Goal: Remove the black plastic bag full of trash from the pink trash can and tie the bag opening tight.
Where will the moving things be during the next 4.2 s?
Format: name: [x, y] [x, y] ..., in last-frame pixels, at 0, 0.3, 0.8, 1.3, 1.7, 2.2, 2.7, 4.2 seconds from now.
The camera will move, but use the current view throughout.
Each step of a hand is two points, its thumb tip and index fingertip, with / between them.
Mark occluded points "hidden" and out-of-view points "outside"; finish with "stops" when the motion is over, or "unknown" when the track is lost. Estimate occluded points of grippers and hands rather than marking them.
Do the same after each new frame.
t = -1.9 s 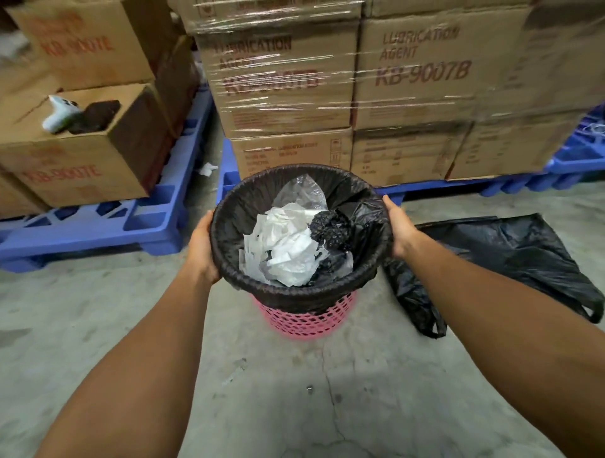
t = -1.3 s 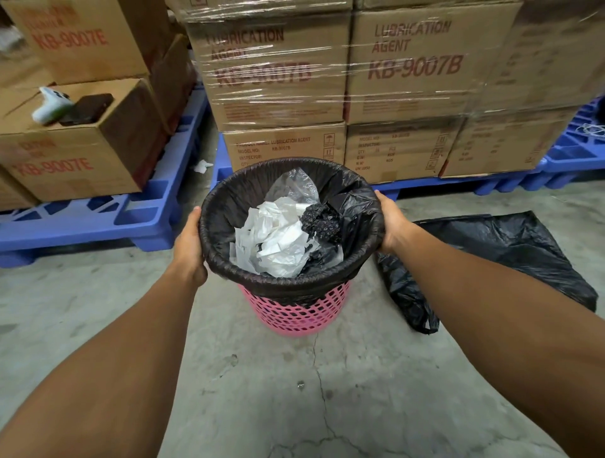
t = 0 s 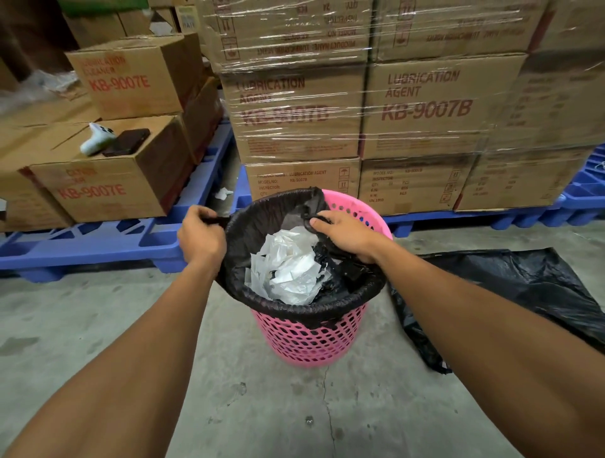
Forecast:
black bag full of trash: [301, 260] [306, 258] [316, 259] [312, 255] [312, 251] [305, 257] [308, 254] [315, 265]
left hand: [209, 231]/[217, 219] [262, 185]/[272, 189] [311, 150]/[327, 142] [324, 215]/[319, 185] [325, 180]/[304, 165] [296, 169]/[302, 179] [310, 210]/[308, 189] [290, 198]/[313, 222]
right hand: [311, 220]/[305, 228] [337, 208]/[328, 204] [304, 185]/[290, 175] [307, 159]/[298, 165] [305, 158]/[296, 154] [285, 229]/[280, 201] [298, 211]/[298, 216] [323, 211]/[317, 217]

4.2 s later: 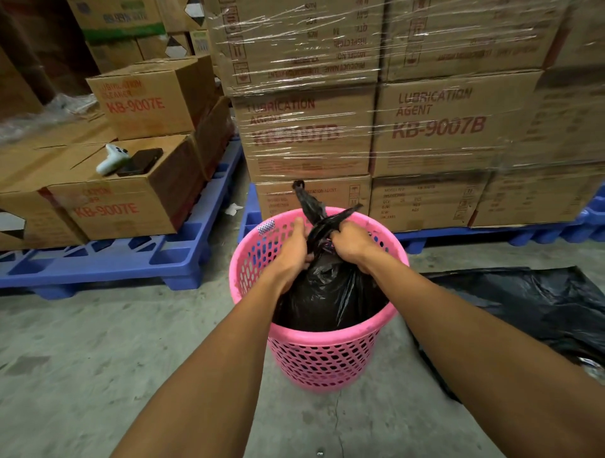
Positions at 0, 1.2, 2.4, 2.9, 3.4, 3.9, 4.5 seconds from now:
left hand: [300, 219]/[324, 244] [305, 233]/[310, 239] [301, 227]/[307, 231] [261, 251]/[263, 255] [304, 208]/[301, 206] [345, 270]/[328, 255] [310, 261]/[310, 263]
right hand: [334, 231]/[327, 237] [310, 231]/[312, 232] [321, 207]/[306, 217] [326, 233]/[333, 251] [323, 259]/[312, 239] [300, 197]/[297, 210] [378, 265]/[394, 236]

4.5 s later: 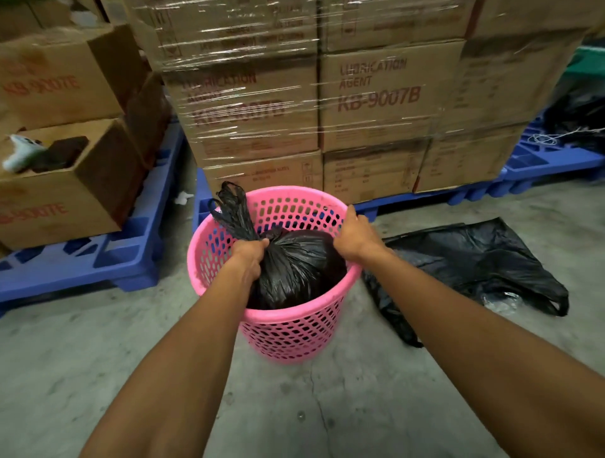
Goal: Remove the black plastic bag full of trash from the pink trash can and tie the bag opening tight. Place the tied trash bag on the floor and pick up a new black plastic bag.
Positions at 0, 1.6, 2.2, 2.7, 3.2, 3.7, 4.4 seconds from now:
pink perforated trash can: [279, 297] hidden [274, 258] [286, 258] [305, 263] [314, 271] [310, 289]
black bag full of trash: [293, 267] hidden [139, 332] [128, 324] stops
new empty black plastic bag: [468, 264] [468, 264] [468, 264] [468, 264] [468, 264] [462, 264] [436, 233]

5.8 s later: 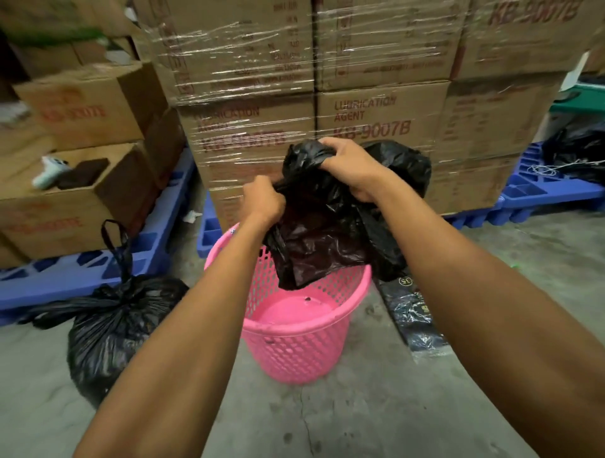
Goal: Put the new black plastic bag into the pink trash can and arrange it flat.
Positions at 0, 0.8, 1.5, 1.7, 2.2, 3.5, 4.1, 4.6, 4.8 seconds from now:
pink perforated trash can: [293, 312] [293, 312] [293, 312] [293, 312] [293, 312] [287, 281] [292, 319] [298, 326] [294, 315]
new empty black plastic bag: [336, 217] [291, 252] [288, 259] [300, 301] [292, 257] [289, 256] [288, 253] [293, 248] [300, 247]
left hand: [273, 197]/[276, 188] [266, 266]/[270, 247] [270, 269]/[274, 258] [273, 308]/[269, 304] [240, 216]/[243, 220] [223, 246]/[227, 245] [324, 269]/[318, 253] [365, 305]/[359, 283] [367, 294]/[372, 278]
right hand: [308, 166]/[303, 156] [304, 277]/[308, 274] [302, 266]/[305, 265] [313, 290]/[315, 285] [317, 213]/[324, 218] [340, 210]/[332, 210] [354, 217]/[369, 232] [353, 227]/[359, 238] [365, 223]/[368, 229]

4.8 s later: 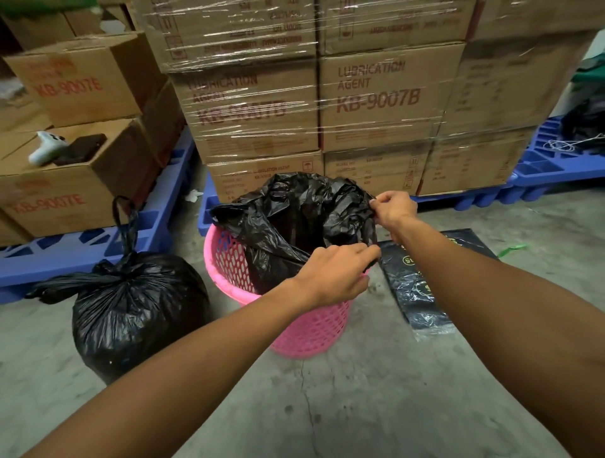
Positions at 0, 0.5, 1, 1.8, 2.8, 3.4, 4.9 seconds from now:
pink perforated trash can: [291, 297] [291, 297] [291, 297] [282, 271] [302, 281] [302, 286] [305, 302]
left hand: [367, 271]/[373, 254] [356, 260]/[374, 259] [315, 274]/[315, 272] [246, 202]/[240, 202] [229, 242]/[242, 251] [219, 251]/[230, 256] [348, 284]/[353, 287]
right hand: [369, 200]/[371, 206] [390, 214]/[385, 215] [355, 207]/[363, 196] [360, 204]/[365, 193] [358, 214]/[356, 199] [359, 207]/[355, 213] [380, 225]/[372, 227]

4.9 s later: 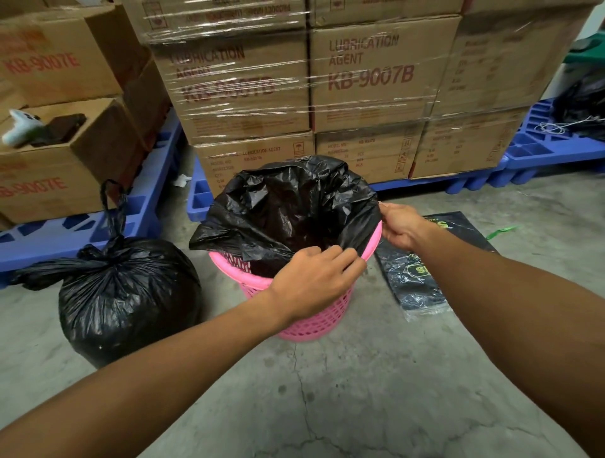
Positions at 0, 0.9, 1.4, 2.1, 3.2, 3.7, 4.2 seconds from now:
pink perforated trash can: [295, 279] [291, 267] [291, 260] [309, 288] hidden hidden [316, 269]
new empty black plastic bag: [293, 212] [288, 196] [290, 197] [303, 231] [307, 262] [338, 277] [330, 269]
left hand: [339, 264]/[345, 268] [294, 247]/[303, 251] [219, 219]/[223, 215] [217, 238]/[224, 229] unknown
right hand: [372, 207]/[364, 209] [352, 193]/[351, 197] [355, 193]/[349, 194] [370, 211]/[362, 226] [296, 293]/[301, 258] [289, 335]/[278, 295] [286, 324]/[282, 293]

